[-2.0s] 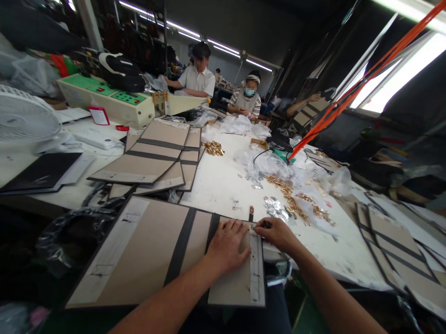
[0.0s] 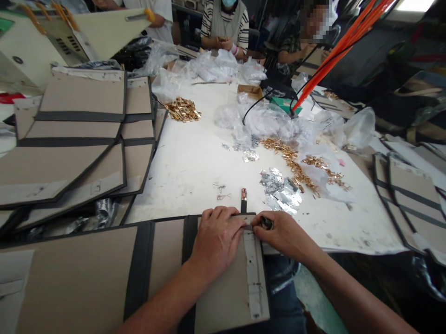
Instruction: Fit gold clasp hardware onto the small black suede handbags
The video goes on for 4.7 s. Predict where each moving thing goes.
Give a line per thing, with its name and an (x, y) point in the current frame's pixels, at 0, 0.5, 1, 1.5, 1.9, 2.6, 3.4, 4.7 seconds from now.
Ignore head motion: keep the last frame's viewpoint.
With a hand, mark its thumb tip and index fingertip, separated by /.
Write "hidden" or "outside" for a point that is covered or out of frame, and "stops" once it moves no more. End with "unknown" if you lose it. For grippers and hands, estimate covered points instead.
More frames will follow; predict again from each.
black suede handbag panel with tan backing: (141, 276) (143, 268) (142, 275) (139, 279) (140, 278) (139, 289) (135, 291) (127, 301)
small hand tool with taped handle: (266, 224) (266, 229) (265, 228) (266, 224) (283, 234) (257, 228) (227, 235) (254, 225)
left hand: (241, 228)/(246, 226) (238, 226)/(245, 227) (242, 227)/(245, 226) (240, 229)/(249, 225) (243, 228)/(247, 225) (238, 222)/(229, 216) (235, 220)/(228, 222) (265, 316)/(256, 255)
right hand: (257, 228)/(253, 230) (255, 229)/(251, 231) (256, 230)/(254, 235) (256, 227)/(252, 228) (280, 204)/(278, 206) (256, 206)/(259, 225) (222, 218)/(234, 239) (247, 229)/(243, 222)

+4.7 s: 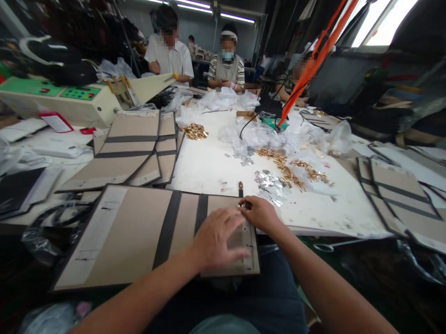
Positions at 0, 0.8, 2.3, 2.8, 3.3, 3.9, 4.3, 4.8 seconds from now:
small hand tool with taped handle: (247, 205) (257, 230) (257, 173) (256, 171) (274, 174) (258, 217) (254, 220) (272, 217)
small silver backing plate: hidden hidden hidden hidden (263, 178) (245, 226) stops
left hand: (250, 250)/(245, 218) (240, 281)/(250, 236) (238, 243)/(244, 232) (237, 244)/(244, 233) (239, 282)/(248, 236) stops
right hand: (242, 208)/(240, 204) (250, 232)/(245, 227) (257, 180)/(254, 178) (258, 181)/(256, 178) (265, 178)/(265, 178) (244, 226)/(246, 227) (247, 226)/(246, 227) (262, 195)/(267, 207)

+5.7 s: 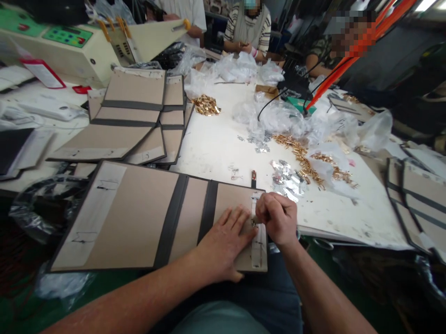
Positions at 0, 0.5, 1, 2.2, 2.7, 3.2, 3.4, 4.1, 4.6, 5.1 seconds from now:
black suede handbag panel with tan backing: (171, 223) (172, 224) (172, 222) (143, 333) hidden hidden hidden (249, 273) (235, 234) (235, 219)
small hand tool with taped handle: (263, 216) (260, 216) (265, 218) hidden hidden hidden hidden hidden (268, 199) (248, 160)
left hand: (240, 281)/(258, 232) (240, 281)/(253, 234) (242, 281)/(253, 234) (239, 332)/(258, 269) unknown
right hand: (271, 197)/(269, 221) (251, 204)/(255, 231) (279, 207)/(276, 232) outside/(285, 305) unknown

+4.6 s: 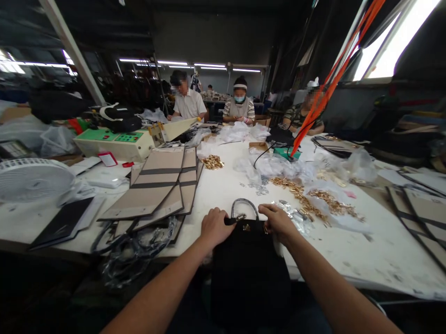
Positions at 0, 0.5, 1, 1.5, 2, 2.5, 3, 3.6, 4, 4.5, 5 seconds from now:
black suede handbag panel with tan backing: (249, 278) (249, 262) (242, 256) (243, 255) (246, 260) (269, 265) hidden (316, 332) (293, 290) (296, 285) (298, 288)
small hand tool with taped handle: (274, 237) (251, 201) (239, 209) (239, 210) (247, 200) hidden hidden hidden hidden (271, 227) (257, 251)
small silver backing plate: hidden hidden hidden hidden hidden hidden hidden (249, 286) (244, 272) (241, 266) (242, 263)
left hand: (236, 222)/(229, 221) (235, 220)/(228, 220) (234, 215)/(229, 219) (234, 217)/(230, 219) (234, 216)/(228, 219) (255, 243)/(243, 241) (265, 223)/(229, 155) (245, 302)/(250, 283) (242, 278)/(247, 277) (242, 275)/(244, 275) (242, 269)/(244, 271)
right hand: (258, 206)/(259, 208) (248, 177)/(249, 182) (231, 184)/(234, 191) (230, 185)/(234, 192) (248, 173)/(248, 182) (234, 281)/(243, 247) unknown

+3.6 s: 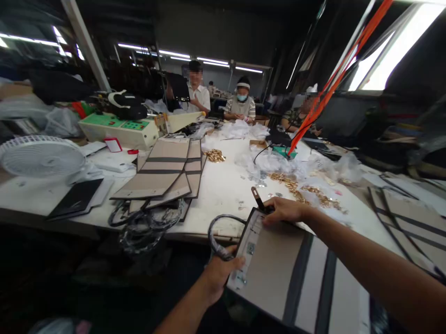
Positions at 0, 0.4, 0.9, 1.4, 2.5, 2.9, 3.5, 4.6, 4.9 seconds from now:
black suede handbag panel with tan backing: (301, 278) (285, 256) (287, 253) (289, 254) (280, 250) (281, 252) (298, 274) (288, 258) (287, 260)
small hand tool with taped handle: hidden hidden (270, 207) (258, 226) (233, 221) (239, 229) (260, 232) (274, 245) (274, 244)
small silver backing plate: (251, 249) (245, 245) (242, 243) (244, 240) hidden hidden (245, 250) hidden hidden
left hand: (247, 260)/(250, 251) (244, 247)/(246, 250) (243, 246)/(244, 249) (243, 242)/(244, 246) (241, 242)/(243, 243) (241, 243)/(243, 245) (244, 256)/(242, 256) (239, 231)/(244, 218) (238, 232)/(245, 219)
right hand: (265, 224)/(263, 222) (253, 220)/(255, 219) (266, 188)/(268, 201) (269, 205)/(267, 218) (232, 211)/(239, 228) (241, 214)/(247, 231) (254, 230)/(251, 226) (253, 236)/(249, 230) (251, 237)/(248, 230)

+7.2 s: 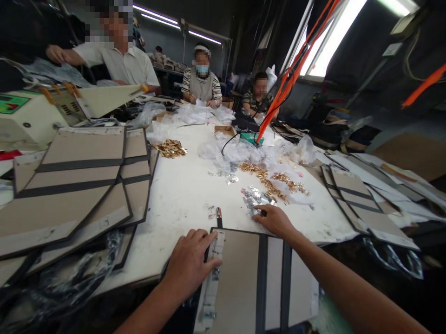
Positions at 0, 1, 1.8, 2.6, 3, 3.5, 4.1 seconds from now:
black suede handbag panel with tan backing: (265, 283) (261, 294) (261, 293) (274, 290) (269, 283) (265, 287) (261, 289)
small hand tool with taped handle: (265, 213) (247, 257) (233, 242) (235, 234) (240, 224) (223, 231) (216, 235)
small silver backing plate: hidden (216, 277) (213, 286) (220, 276) (220, 273) (220, 275) (217, 275)
small silver backing plate: (255, 216) (221, 240) (219, 245) (223, 236) (223, 237) (222, 236) (217, 236)
left hand: (216, 257)/(218, 233) (217, 262)/(218, 236) (217, 264)/(215, 240) (219, 239)/(215, 242) (219, 237)/(213, 238) (217, 238)/(212, 239) (217, 239)/(209, 241)
right hand: (256, 216)/(254, 209) (226, 239)/(227, 242) (223, 245)/(226, 249) (227, 237)/(229, 240) (249, 198)/(252, 219) (228, 204)/(235, 227) (214, 207)/(224, 229)

